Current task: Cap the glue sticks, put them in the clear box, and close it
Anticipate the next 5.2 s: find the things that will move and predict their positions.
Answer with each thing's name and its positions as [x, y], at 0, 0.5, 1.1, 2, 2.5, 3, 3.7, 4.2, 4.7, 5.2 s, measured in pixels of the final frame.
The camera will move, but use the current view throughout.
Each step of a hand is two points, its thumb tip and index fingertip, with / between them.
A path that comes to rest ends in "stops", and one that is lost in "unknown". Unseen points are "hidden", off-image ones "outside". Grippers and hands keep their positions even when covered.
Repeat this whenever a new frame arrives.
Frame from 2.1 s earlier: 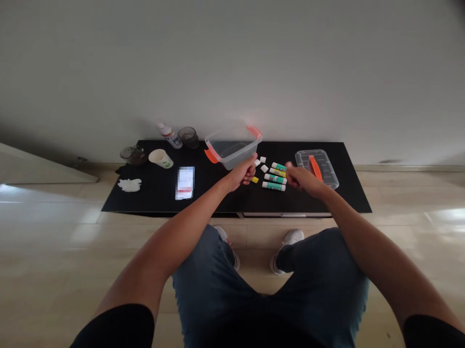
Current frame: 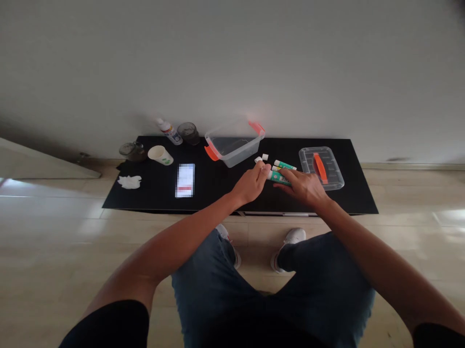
green and white glue stick: [278, 177] [275, 181] [273, 174] [235, 149] hidden hidden [238, 152] stops
white glue cap: [267, 173] [268, 178] [267, 166] [230, 151] hidden hidden [226, 153] stops
white glue cap: [258, 159] [258, 159] [258, 159] [258, 159] [258, 159] [260, 163] [262, 167] [264, 175] [255, 160] [246, 145]
left hand: [271, 167]/[266, 176] [269, 172]/[266, 181] [268, 162]/[264, 172] [253, 179]/[252, 177] [255, 169]/[255, 166] [262, 164]/[262, 162] [262, 164]/[264, 165] [267, 167]/[265, 175] [267, 171]/[267, 178] [268, 165]/[266, 173]
right hand: [274, 185]/[277, 175] [274, 183]/[273, 191] [273, 172]/[275, 183] [239, 149]/[239, 143] [248, 132]/[248, 133] [276, 182]/[275, 176] [278, 176]/[274, 168] [275, 182]/[269, 174] [273, 179]/[273, 186] [272, 174]/[275, 182]

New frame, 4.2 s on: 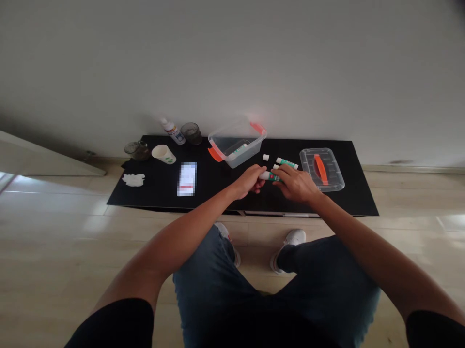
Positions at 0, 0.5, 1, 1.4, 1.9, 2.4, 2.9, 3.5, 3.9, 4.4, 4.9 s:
green and white glue stick: [273, 177] [275, 182] [274, 178] [251, 130] [233, 152] [230, 147] [237, 149] stops
green and white glue stick: [287, 163] [287, 163] [287, 163] [287, 163] [286, 163] [285, 162] [284, 161] [289, 157] [288, 169] [283, 179] [278, 186]
white glue cap: [264, 175] [256, 160] [248, 145] [241, 133] [228, 154] [225, 150] [229, 153] stops
white glue cap: [266, 157] [266, 157] [266, 157] [266, 157] [266, 157] [266, 157] [265, 157] [268, 160] [265, 171] [271, 178] hidden
left hand: [267, 167]/[265, 175] [267, 171]/[268, 178] [268, 165]/[267, 173] [259, 178]/[259, 175] [259, 187]/[258, 189] [257, 185]/[257, 187] [264, 163]/[267, 157] [268, 167]/[272, 158] [267, 179]/[265, 167] [274, 179]/[276, 173] [272, 172]/[270, 180]
right hand: [275, 182]/[269, 174] [273, 179]/[273, 186] [272, 174]/[276, 182] [253, 134]/[247, 130] [237, 155]/[236, 149] [236, 146]/[235, 144] [287, 164]/[286, 159] [292, 164]/[287, 157] [292, 175]/[284, 165] [289, 184]/[279, 174] [279, 187]/[274, 187]

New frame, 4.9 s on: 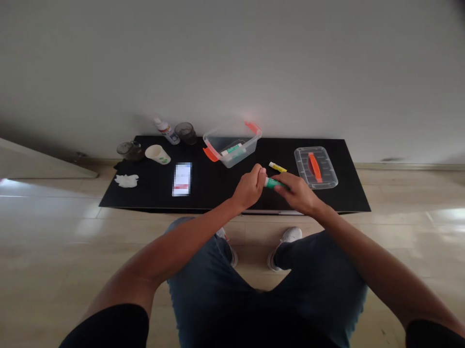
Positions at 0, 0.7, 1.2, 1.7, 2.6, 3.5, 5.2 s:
green and white glue stick: [272, 184] [273, 176] [236, 139] [228, 149] [229, 145] stops
yellow glue stick: [278, 168] [278, 168] [278, 168] [278, 167] [279, 165] [278, 175] [257, 176]
white glue cap: hidden hidden [230, 142] [224, 153] stops
yellow glue cap: [253, 176] [253, 176] [253, 176] [253, 177] [263, 166] [271, 171] hidden
left hand: [266, 170]/[265, 179] [267, 165]/[265, 172] [247, 172]/[247, 171] [254, 182]/[255, 174] [265, 167]/[266, 164] [275, 173]/[273, 171] [213, 154]/[209, 151]
right hand: [274, 185]/[269, 185] [267, 171]/[271, 181] [240, 141]/[234, 137] [225, 147]/[227, 145] [283, 170]/[276, 163] [280, 174]/[274, 179] [245, 135]/[243, 137]

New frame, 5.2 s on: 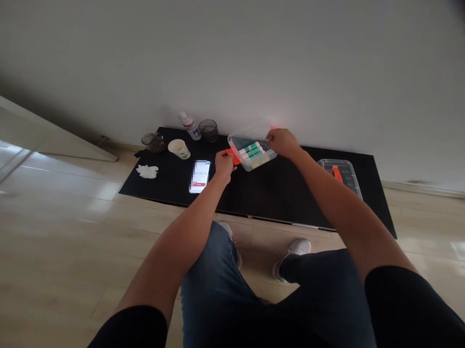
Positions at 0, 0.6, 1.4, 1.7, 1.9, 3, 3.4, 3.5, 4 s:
clear box with orange latches: [254, 147] [257, 148] [283, 164] [287, 171] [286, 171] [288, 170] [289, 171] [290, 172] [300, 182]
clear lid with orange handle: [340, 179] [337, 182] [312, 158] [296, 165] [291, 167] [293, 165] [295, 166] [297, 167] [311, 180]
left hand: [234, 155]/[230, 151] [240, 155]/[236, 151] [262, 164]/[261, 160] [267, 166]/[266, 162] [262, 157]/[263, 161] [266, 159]/[264, 164] [289, 170]/[291, 165] [310, 202]/[311, 200] [298, 222]/[297, 223]
right hand: [269, 140]/[266, 141] [333, 182]/[339, 179] [314, 159]/[304, 151] [295, 164]/[285, 156] [292, 168]/[282, 159] [316, 168]/[319, 178] [315, 162]/[316, 171] unknown

